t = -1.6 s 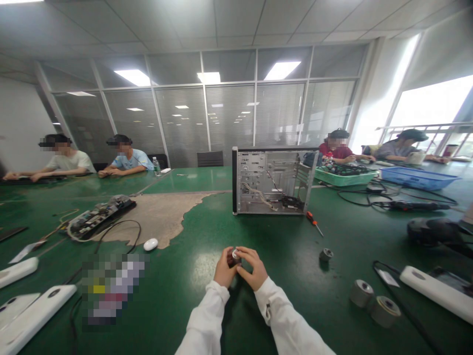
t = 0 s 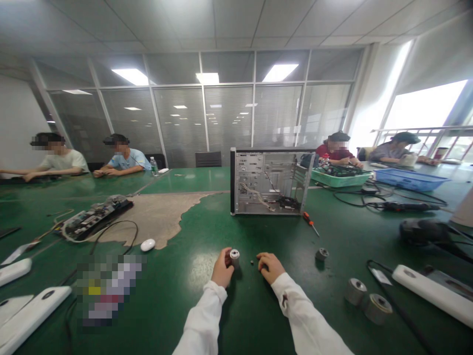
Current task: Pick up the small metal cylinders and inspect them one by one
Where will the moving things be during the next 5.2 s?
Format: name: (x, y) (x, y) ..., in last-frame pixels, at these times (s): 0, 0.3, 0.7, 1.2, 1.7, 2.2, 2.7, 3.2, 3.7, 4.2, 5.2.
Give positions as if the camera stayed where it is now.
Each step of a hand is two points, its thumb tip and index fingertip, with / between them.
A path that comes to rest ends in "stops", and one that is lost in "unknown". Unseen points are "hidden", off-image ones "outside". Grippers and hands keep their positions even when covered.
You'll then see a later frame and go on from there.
silver metal cylinder: (234, 257) (234, 258) (234, 258) (235, 258) (235, 259) (237, 261) (249, 269) (308, 277) (339, 283) stops
tiny dark metal insert: (251, 262) (251, 262) (251, 262) (251, 262) (251, 262) (251, 262) (251, 262) (251, 262) (251, 262) (261, 264) (340, 274)
left hand: (231, 270)/(234, 251) (231, 270)/(234, 251) (231, 270)/(234, 251) (231, 269)/(235, 252) (229, 269)/(234, 252) (230, 269)/(234, 253) (239, 276)/(243, 259) (241, 272)/(242, 258) stops
right hand: (265, 270)/(260, 272) (265, 270)/(259, 272) (265, 270)/(260, 272) (265, 270)/(260, 272) (265, 270)/(260, 271) (262, 265)/(256, 253) (250, 277)/(245, 261) (307, 268)/(305, 260) (264, 278)/(255, 257) (269, 267)/(261, 264) (344, 274)/(343, 275)

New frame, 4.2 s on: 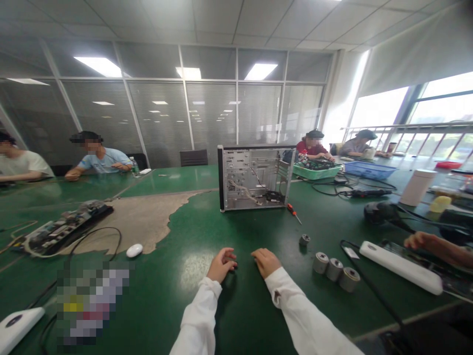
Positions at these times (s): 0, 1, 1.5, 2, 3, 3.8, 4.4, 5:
silver metal cylinder: (349, 279) (349, 277) (348, 277) (263, 272) (225, 251) (225, 252) (230, 249) (229, 248)
tiny dark metal insert: (253, 255) (321, 256) hidden hidden hidden hidden hidden hidden
left hand: (234, 264)/(233, 251) (234, 262)/(235, 251) (234, 263)/(234, 251) (232, 258)/(231, 249) (226, 258)/(227, 249) (221, 246)/(215, 248) (229, 252)/(225, 250) (224, 248)/(230, 250)
right hand: (260, 257)/(253, 256) (324, 255)/(323, 256) (345, 278)/(346, 264) (263, 278)/(257, 259) (233, 264)/(227, 248) (228, 261)/(227, 249) (232, 255)/(232, 246) (231, 259)/(232, 243)

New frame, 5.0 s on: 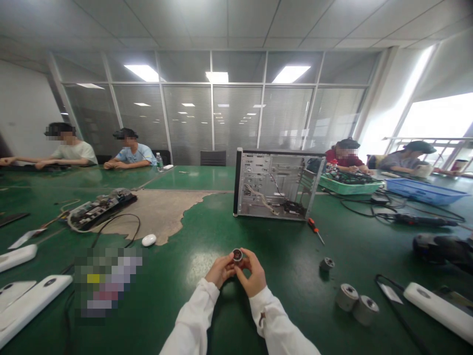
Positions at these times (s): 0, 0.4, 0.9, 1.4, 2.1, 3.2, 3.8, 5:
silver metal cylinder: (238, 256) (233, 254) (226, 251) (240, 258) (233, 257) (233, 258) (237, 260) (233, 260)
left hand: (233, 255)/(239, 257) (224, 249)/(239, 261) (218, 249)/(233, 251) (242, 266)/(236, 251) (232, 269)/(233, 248) (235, 267)/(233, 252) (238, 271)/(237, 254) (235, 270)/(233, 252)
right hand: (239, 268)/(242, 251) (244, 263)/(246, 251) (244, 263)/(245, 254) (249, 257)/(246, 253) (239, 271)/(240, 252) (239, 276)/(233, 256) (242, 267)/(239, 255) (252, 272)/(250, 271)

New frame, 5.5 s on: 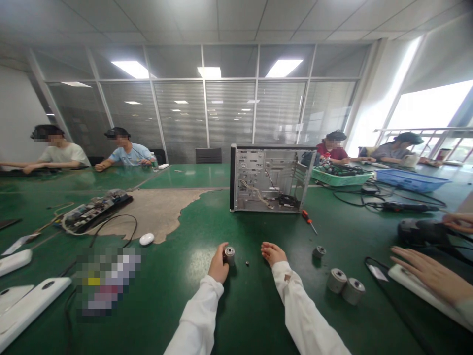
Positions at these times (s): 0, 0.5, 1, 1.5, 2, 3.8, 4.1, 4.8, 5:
silver metal cylinder: (230, 255) (231, 256) (244, 266) (326, 297) (383, 318) (376, 316) (379, 316) (258, 279) (227, 259)
left hand: (225, 267)/(229, 245) (224, 267)/(230, 245) (231, 267)/(236, 249) (232, 260)/(234, 247) (232, 261)/(234, 248) (231, 261)/(233, 250) (231, 261)/(233, 249) (231, 260)/(232, 249) (222, 252)/(223, 246)
right hand: (262, 247)/(263, 245) (259, 251)/(259, 245) (243, 273)/(239, 258) (318, 298)/(321, 283) (349, 317)/(353, 301) unknown

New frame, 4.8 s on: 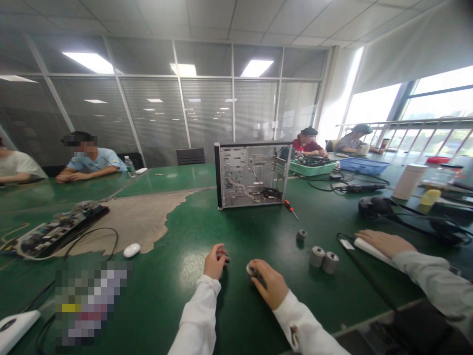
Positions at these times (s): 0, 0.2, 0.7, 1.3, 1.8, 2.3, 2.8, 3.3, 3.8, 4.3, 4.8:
silver metal cylinder: (252, 269) (220, 256) (218, 252) (215, 250) (223, 250) (228, 249) (221, 246) (219, 246) (218, 245) stops
left hand: (224, 257)/(224, 246) (215, 250)/(215, 245) (224, 258)/(221, 240) (219, 253)/(213, 243) (220, 246)/(215, 244) (226, 248)/(224, 246) (214, 242)/(223, 244) (211, 242)/(221, 245) (210, 242)/(220, 240) (213, 243)/(218, 243) (221, 248)/(211, 241)
right hand: (258, 278)/(249, 267) (226, 269)/(222, 248) (229, 259)/(224, 245) (229, 261)/(224, 248) (227, 259)/(227, 246) (227, 256)/(229, 246) (229, 256)/(229, 244) (230, 251)/(230, 244) (231, 247)/(229, 245) stops

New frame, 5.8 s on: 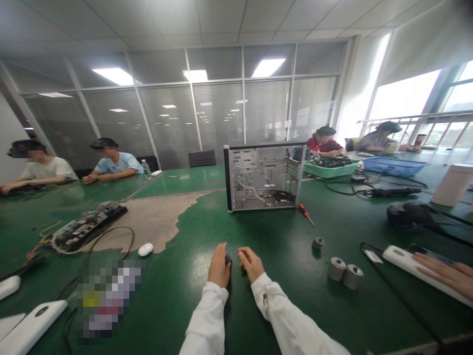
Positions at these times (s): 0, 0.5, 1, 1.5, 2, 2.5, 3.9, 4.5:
silver metal cylinder: (227, 259) (229, 255) (229, 257) (235, 263) (235, 261) (228, 257) (229, 256) (249, 265)
left hand: (229, 264)/(229, 245) (231, 260)/(228, 243) (233, 265)/(229, 247) (241, 270)/(241, 254) (241, 270)/(241, 254) (232, 262)/(229, 250) (226, 267)/(228, 249) (233, 265)/(234, 251)
right hand: (240, 252)/(238, 252) (238, 255)/(237, 254) (238, 259)/(236, 251) (239, 258)/(236, 254) (244, 253)/(241, 251) (246, 260)/(245, 259) (246, 262)/(242, 251) (248, 272)/(244, 258)

